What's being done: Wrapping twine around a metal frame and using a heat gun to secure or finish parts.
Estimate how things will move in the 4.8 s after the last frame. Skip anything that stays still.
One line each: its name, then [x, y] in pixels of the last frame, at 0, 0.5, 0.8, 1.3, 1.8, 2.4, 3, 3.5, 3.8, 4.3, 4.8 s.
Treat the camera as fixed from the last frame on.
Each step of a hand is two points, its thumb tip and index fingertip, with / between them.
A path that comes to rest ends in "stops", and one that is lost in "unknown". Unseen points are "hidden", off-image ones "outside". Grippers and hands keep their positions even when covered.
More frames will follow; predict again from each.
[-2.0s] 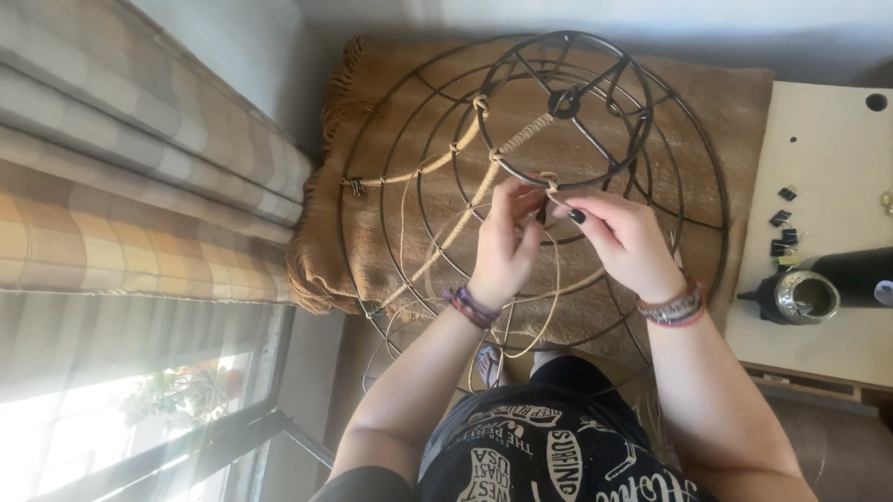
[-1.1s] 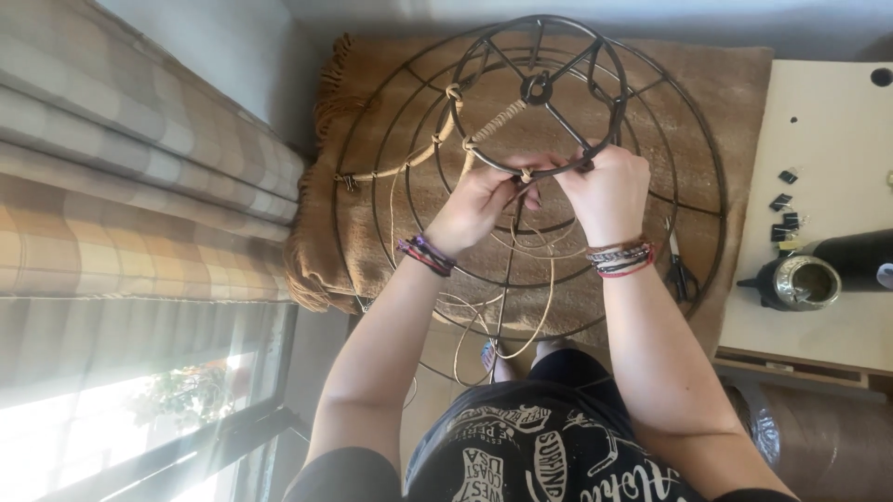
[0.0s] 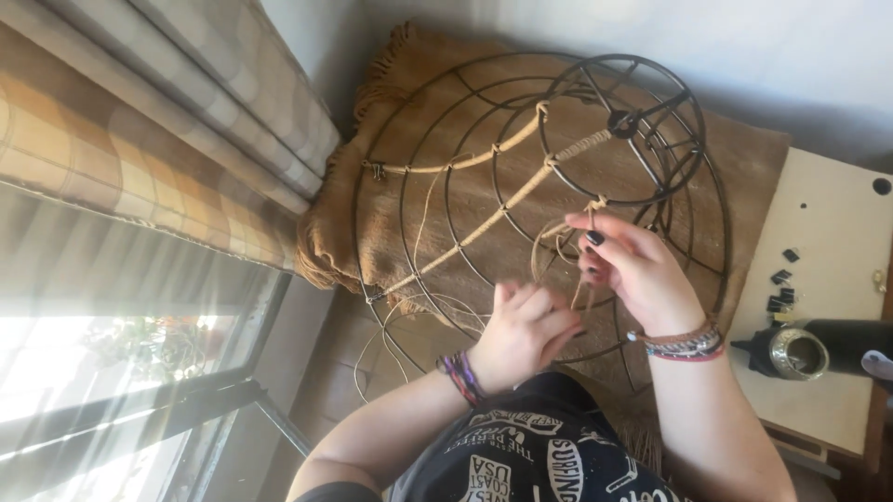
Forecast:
tan twine strand: [575, 286] [549, 266] [578, 253] [586, 255] [584, 250] [597, 260] [592, 259] [591, 258] [583, 253] [565, 253] [589, 255]
left hand: [580, 331]/[570, 327] [425, 333]/[423, 354] [528, 266]/[535, 233] [563, 226]/[558, 218] [522, 267]/[530, 261] [590, 214]/[589, 196] [582, 214]/[597, 176] [584, 201]/[585, 179] [557, 206]/[556, 223] [529, 391]/[520, 396] [576, 222]/[583, 193]
right hand: [593, 238]/[572, 227] [598, 217]/[589, 227] [614, 223]/[607, 226] [627, 230]/[617, 232] [632, 228]/[622, 227] [636, 217]/[649, 230] [614, 180]/[633, 202] [627, 207]/[646, 189] [602, 252]/[601, 249] [594, 218]/[577, 215] [607, 211]/[598, 213]

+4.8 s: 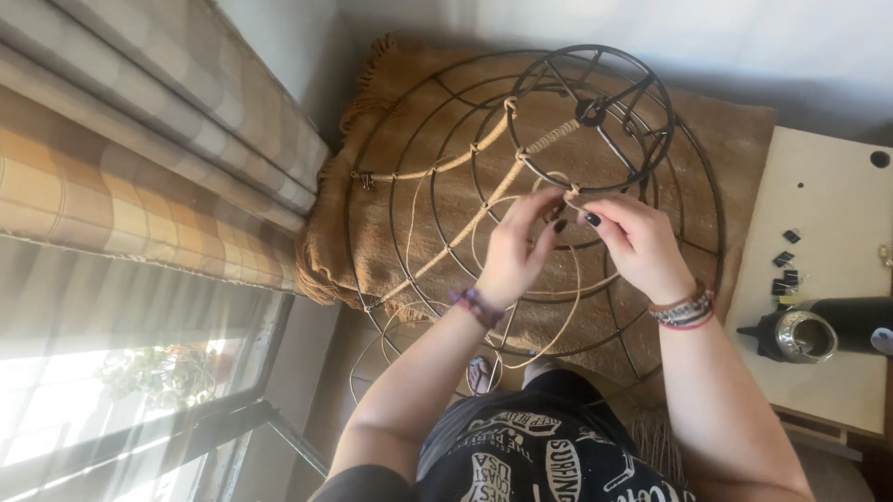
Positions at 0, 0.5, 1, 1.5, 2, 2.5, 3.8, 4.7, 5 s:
tan twine strand: [573, 254] [579, 253] [582, 251] [569, 277] [571, 251] [585, 275] [585, 257] [579, 254] [578, 253]
left hand: [558, 222]/[562, 194] [566, 207]/[588, 186] [549, 208]/[542, 209] [564, 305]/[539, 305] [484, 354]/[466, 362] [585, 257]/[590, 239] [588, 293]/[571, 298] [568, 215]/[570, 166] [560, 222]/[591, 193]
right hand: [587, 209]/[578, 212] [595, 171]/[610, 193] [608, 216]/[636, 191] [566, 229]/[549, 224] [575, 221]/[558, 226] [584, 220]/[571, 216] [600, 243]/[595, 238] [620, 206]/[647, 196] [598, 182]/[629, 203]

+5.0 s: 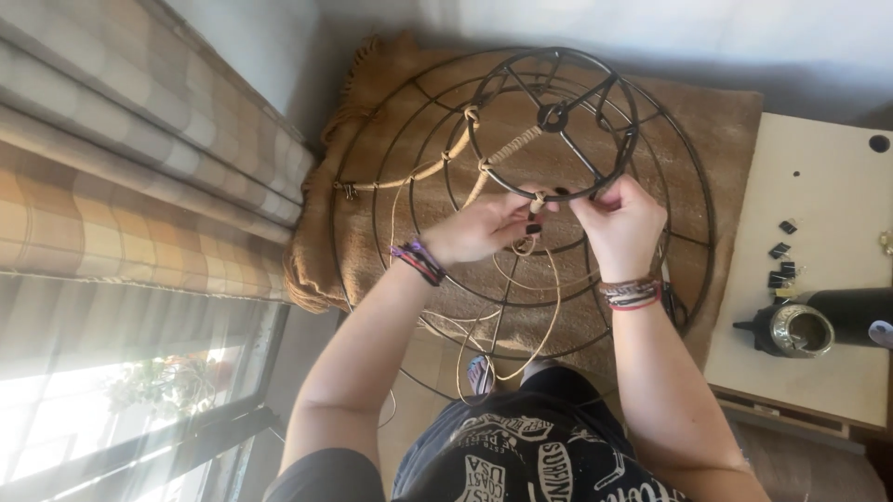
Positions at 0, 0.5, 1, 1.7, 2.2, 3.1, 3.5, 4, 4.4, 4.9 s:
tan twine strand: [550, 261] [550, 260] [544, 285] [549, 261] [556, 266] [543, 283] [521, 239] [545, 256] [550, 260] [554, 266]
left hand: [529, 231]/[557, 201] [531, 220]/[521, 206] [543, 338]/[524, 340] [507, 236]/[515, 193] [524, 221]/[542, 188] [514, 284]/[522, 271] [527, 223]/[529, 230] [517, 232]/[517, 192] [521, 218]/[522, 210] [528, 218]/[516, 225]
right hand: [570, 187]/[602, 207] [544, 188]/[592, 178] [534, 245]/[512, 228] [568, 225]/[559, 229] [561, 183]/[581, 200] [535, 243]/[517, 224] [506, 224]/[496, 211] [569, 201]/[604, 191] [565, 195]/[593, 192] [660, 224]/[666, 219]

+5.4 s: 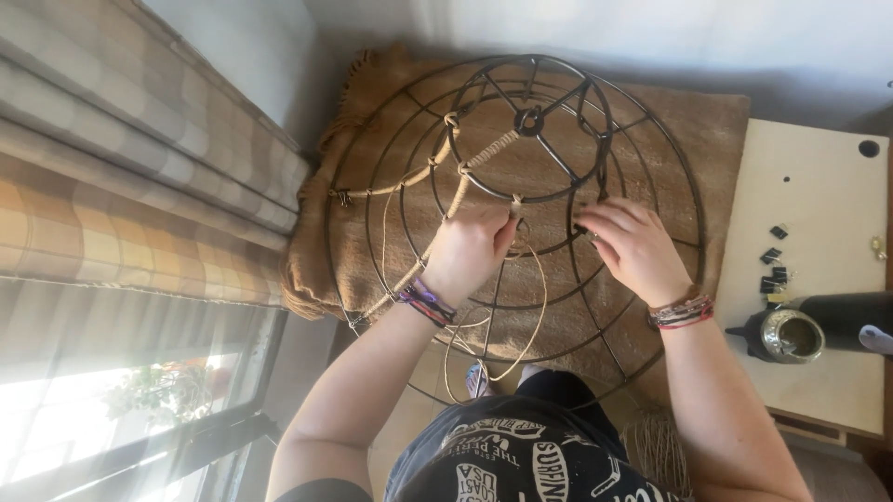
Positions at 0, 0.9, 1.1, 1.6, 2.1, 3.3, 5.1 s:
tan twine strand: [540, 268] [531, 262] [533, 267] [536, 277] [538, 275] [539, 297] [544, 299]
black binder clip: [582, 226] [602, 242] [545, 225] [524, 216] [524, 224] [513, 219] [516, 217]
left hand: [510, 223]/[499, 236] [508, 226]/[492, 233] [508, 229]/[498, 229] [508, 228]/[499, 228] [507, 229]/[498, 229] [511, 232]/[484, 247] [454, 337]/[453, 344]
right hand: [595, 242]/[578, 218] [611, 256]/[613, 234] [563, 235]/[560, 215] [534, 222]/[534, 208] [543, 237]/[537, 210] [523, 216]/[516, 201] [586, 284]/[576, 290]

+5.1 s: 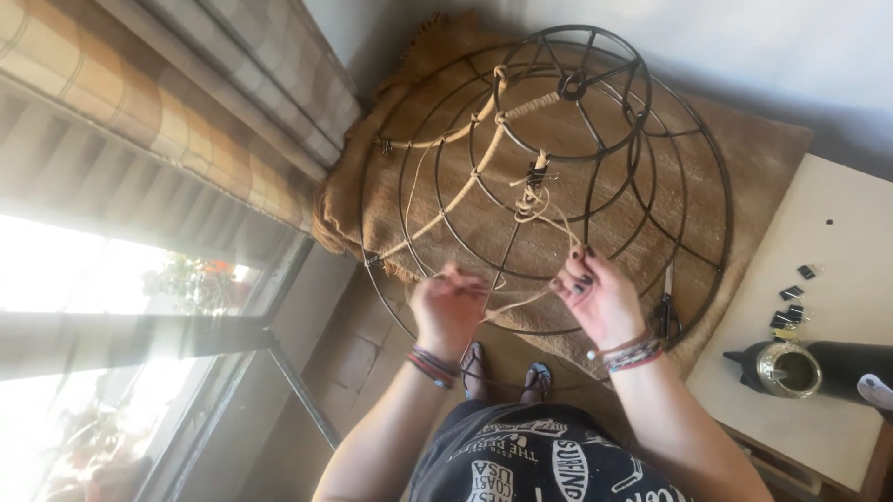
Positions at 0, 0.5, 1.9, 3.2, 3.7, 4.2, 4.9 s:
tan twine strand: [544, 258] [533, 289] [537, 225] [537, 235] [518, 255] [519, 233] [528, 219]
left hand: [454, 276]/[452, 281] [401, 327]/[398, 306] [436, 232]/[437, 240] [462, 234]/[468, 235] [466, 339]/[474, 347] [372, 248]/[376, 251] [423, 232]/[430, 234]
right hand: [586, 251]/[575, 253] [582, 264]/[567, 266] [598, 352]/[614, 323] [579, 312]/[580, 286] [512, 284]/[519, 265] [506, 323]/[499, 311] [585, 264]/[586, 253]

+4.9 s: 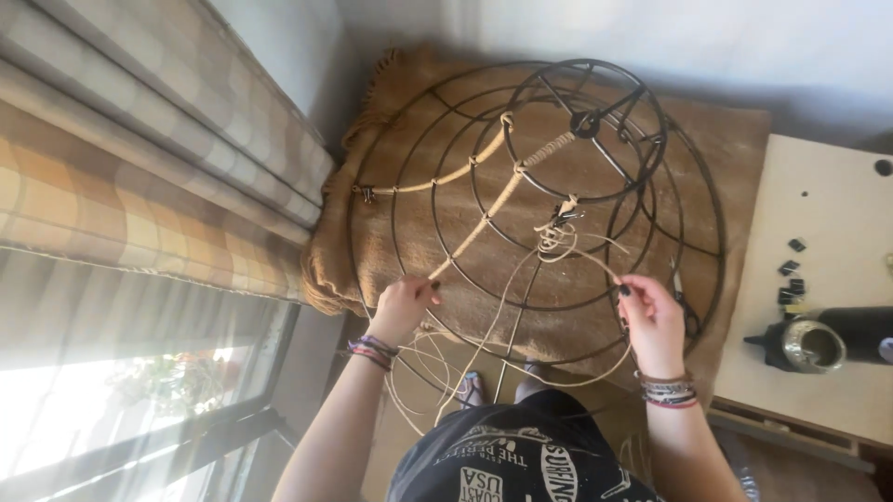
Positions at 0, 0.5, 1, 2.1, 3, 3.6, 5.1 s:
tan twine strand: [551, 255] [558, 244] [556, 245] [536, 293] [556, 290] [546, 290] [569, 259]
left hand: [443, 288]/[448, 287] [418, 303]/[412, 276] [532, 228]/[536, 225] [409, 330]/[409, 341] [441, 286]/[446, 301] [499, 258]/[494, 240] [494, 282]/[495, 263]
right hand: [623, 291]/[621, 280] [611, 244]/[604, 234] [596, 226]/[589, 214] [594, 277]/[585, 272] [586, 355]/[575, 339] [560, 291]/[555, 285] [607, 274]/[605, 268]

